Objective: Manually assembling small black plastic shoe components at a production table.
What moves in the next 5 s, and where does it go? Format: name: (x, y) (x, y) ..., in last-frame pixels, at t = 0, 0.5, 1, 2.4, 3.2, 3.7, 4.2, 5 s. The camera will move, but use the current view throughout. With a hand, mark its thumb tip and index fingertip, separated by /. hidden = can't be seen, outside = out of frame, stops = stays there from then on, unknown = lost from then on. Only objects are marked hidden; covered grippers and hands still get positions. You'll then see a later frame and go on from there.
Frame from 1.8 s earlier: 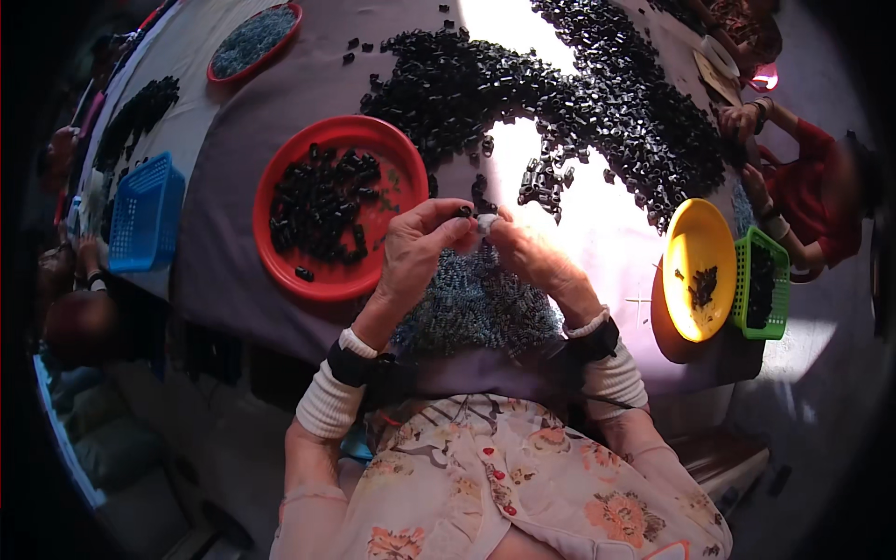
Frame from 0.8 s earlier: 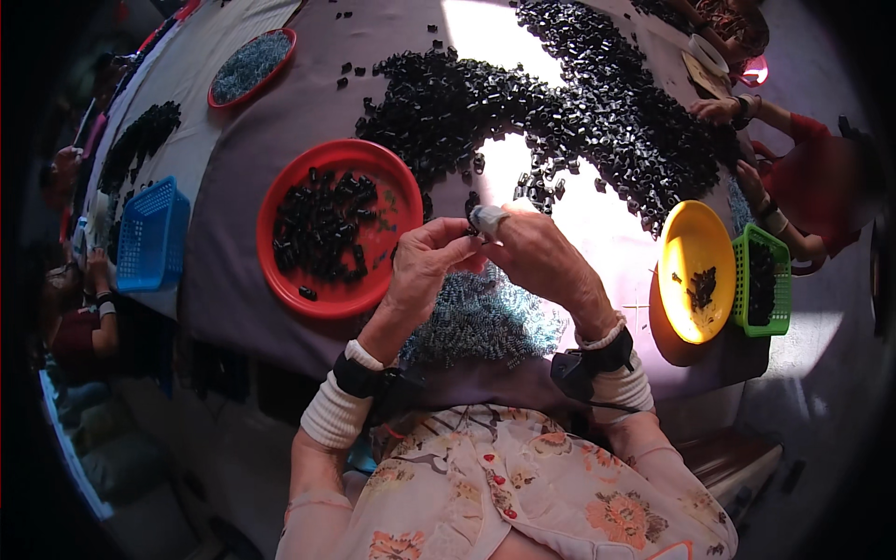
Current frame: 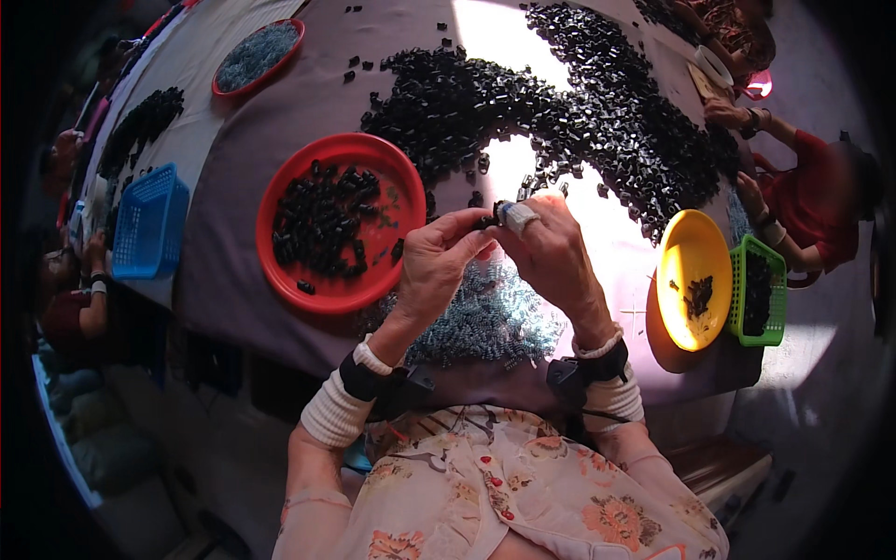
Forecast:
small black plastic piece: hidden hidden hidden hidden hidden hidden (520, 245) (484, 246)
left hand: (488, 232)/(489, 214) (486, 237)/(487, 214) (482, 237)/(485, 219) (477, 235)/(486, 230) (481, 251)/(493, 260) (376, 213)/(394, 227) (501, 240)/(506, 244) (476, 249)/(483, 236)
right hand: (498, 231)/(507, 224) (505, 239)/(506, 232) (507, 241)/(507, 229) (486, 250)/(503, 238) (502, 275)/(521, 268) (551, 255)/(539, 242) (529, 261)/(532, 244) (505, 250)/(512, 243)

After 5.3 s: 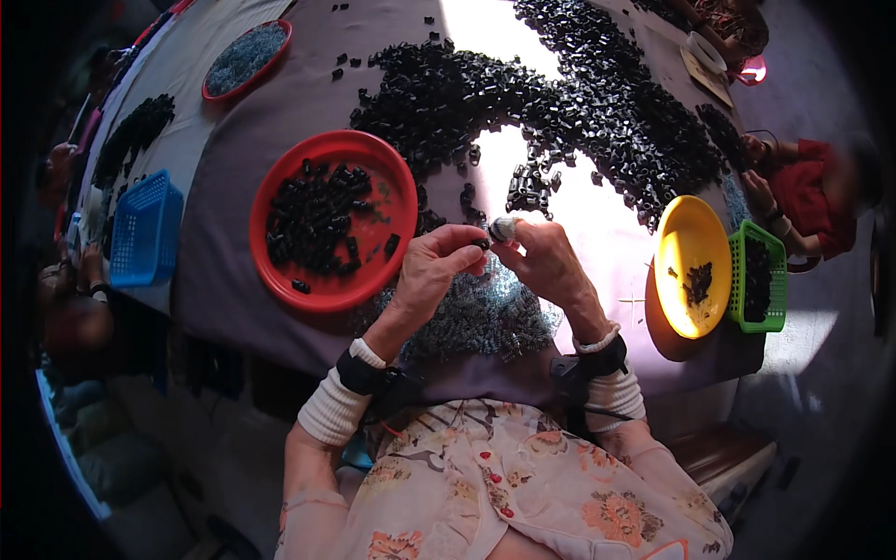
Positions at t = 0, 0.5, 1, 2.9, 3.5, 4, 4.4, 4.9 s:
small black plastic piece: (480, 244) (489, 269) (458, 244) (480, 221) (481, 218) (479, 225) stops
small black plastic clip half: (493, 234) (495, 248) (489, 228) (491, 212) (493, 209) (491, 217) (490, 220) (484, 223)
left hand: (475, 248)/(482, 234) (488, 276)/(494, 259) (459, 253)/(463, 238) (480, 229)/(483, 214) (479, 227)/(481, 210) (475, 237)/(479, 219) stops
right hand: (497, 243)/(501, 241) (499, 267)/(502, 256) (505, 256)/(500, 241) (501, 235)/(505, 230) (500, 224)/(500, 217) (498, 234)/(501, 228) (496, 239)/(502, 235) (487, 237)/(496, 238)

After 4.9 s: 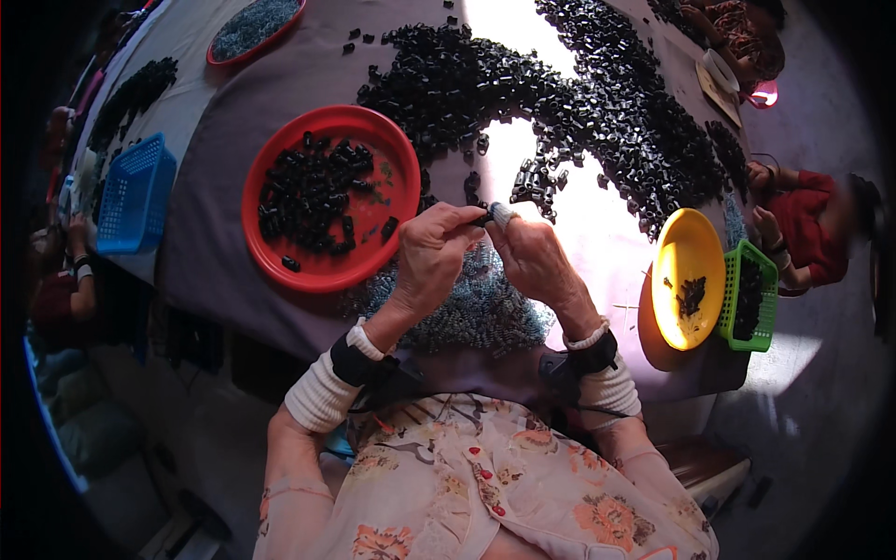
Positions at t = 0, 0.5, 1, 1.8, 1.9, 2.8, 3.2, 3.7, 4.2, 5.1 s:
small black plastic piece: hidden hidden hidden hidden hidden (447, 212) (448, 220) (471, 233) (485, 262) (449, 214)
small black plastic clip half: hidden hidden hidden hidden hidden hidden hidden (485, 218) (490, 231) (488, 200)
left hand: (476, 228)/(482, 212) (470, 215)/(482, 218) (464, 217)/(482, 235) (390, 197)/(408, 207) (455, 210)/(466, 212) (431, 215)/(439, 204) (440, 223)/(447, 210) (466, 235)/(473, 224) (481, 264)/(487, 255) (450, 227)/(454, 212)
right hand: (491, 229)/(500, 231) (479, 234)/(499, 225) (475, 243)/(499, 240) (569, 228)/(543, 215) (576, 239)/(556, 222) (509, 234)/(502, 217) (514, 227)/(497, 219) (487, 230)/(495, 230) (493, 259)/(495, 239) (512, 220)/(493, 209)

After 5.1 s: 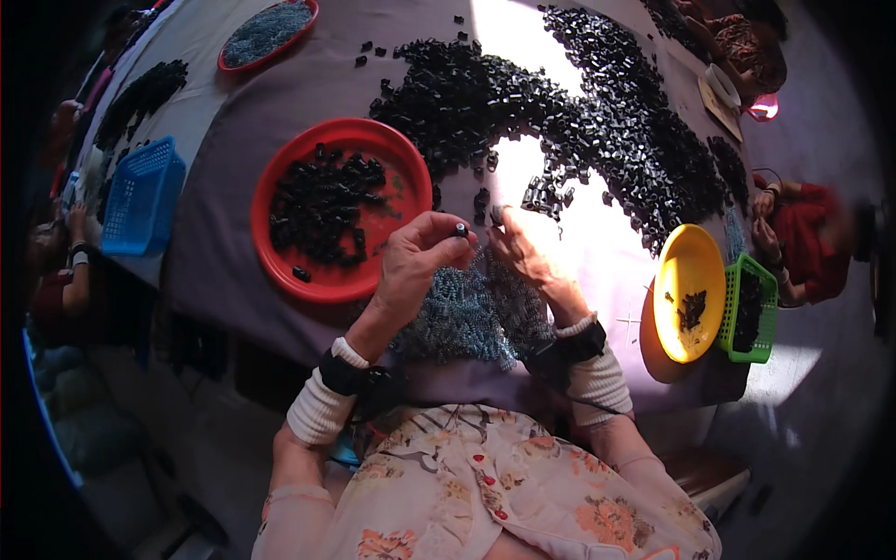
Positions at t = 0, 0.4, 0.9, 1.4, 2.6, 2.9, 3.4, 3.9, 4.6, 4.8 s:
small black plastic piece: (461, 230) (467, 230) (480, 230) (485, 241) (492, 239) (490, 242) (494, 240) (495, 247) stops
small black plastic clip half: (497, 216) (504, 223) (524, 228) (528, 223) (512, 227) (505, 233) (508, 231) (505, 239) (502, 244) (500, 247)
left hand: (462, 242)/(466, 228) (466, 239)/(469, 225) (474, 241)/(482, 224) (483, 249)/(490, 235) (488, 249)/(494, 234) (488, 251)/(494, 233) (490, 251)/(494, 236) (490, 255)/(497, 241) (486, 260)/(494, 243) (486, 261)/(494, 244)
right hand: (521, 236)/(502, 224) (543, 237)/(517, 226) (520, 270)/(517, 242) (519, 246)/(529, 234) (509, 247)/(518, 242) (511, 253)/(514, 249) (511, 252)/(514, 246) (517, 258)/(515, 250) (518, 264)/(513, 256) (520, 268)/(513, 260)

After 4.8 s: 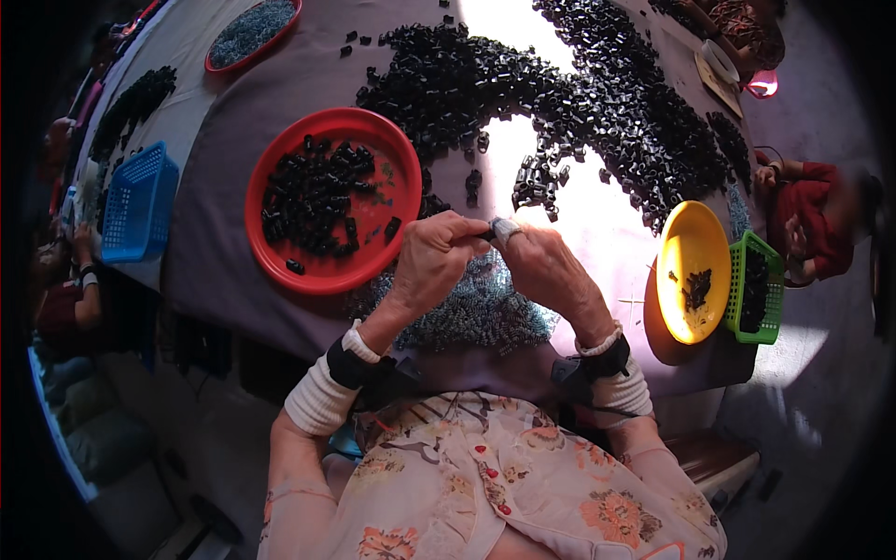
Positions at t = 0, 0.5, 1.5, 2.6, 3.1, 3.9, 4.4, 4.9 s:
small black plastic piece: hidden hidden hidden (513, 225) (432, 217) (461, 217) (465, 225) (471, 240)
left hand: (478, 244)/(486, 226) (487, 233)/(492, 223) (486, 243)/(497, 260) (480, 224)/(485, 227) (421, 222)/(429, 208) (464, 223)/(465, 210) (468, 232)/(468, 213) (476, 245)/(479, 229)
right hand: (514, 250)/(506, 241) (493, 241)/(509, 238) (488, 261)/(511, 258) (518, 246)/(522, 231) (470, 220)/(469, 218) (477, 217)/(476, 208) (480, 222)/(478, 209) (481, 237)/(480, 217)

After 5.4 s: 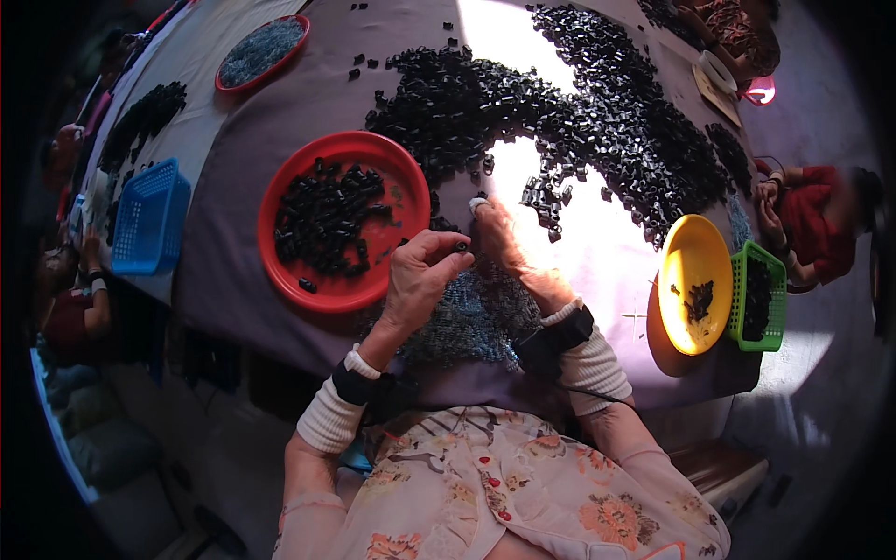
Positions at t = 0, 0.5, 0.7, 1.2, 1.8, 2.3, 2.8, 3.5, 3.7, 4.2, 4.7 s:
small black plastic piece: (461, 248) (467, 242) (473, 239) (486, 229) (493, 230) (491, 242) (467, 246) (479, 244) stops
small black plastic clip half: (488, 232) (484, 238) (495, 228) (505, 223) (511, 218) (501, 232) (480, 233) (501, 235) (500, 234) (499, 235) (491, 237)
left hand: (465, 256)/(463, 244) (472, 248)/(476, 239) (480, 249)/(483, 235) (494, 236)/(495, 223) (497, 240)/(496, 223) (491, 250)/(493, 233) (464, 258)/(468, 238) (475, 254)/(479, 236) stops
right hand: (485, 221)/(486, 220) (490, 253)/(493, 248) (496, 245)/(501, 243) (517, 244)/(512, 237) (510, 235)/(519, 231) (512, 254)/(513, 250) (493, 258)/(495, 251) (499, 256)/(504, 248) (499, 255)/(505, 249) (509, 257)/(510, 250) (510, 257)/(506, 251)

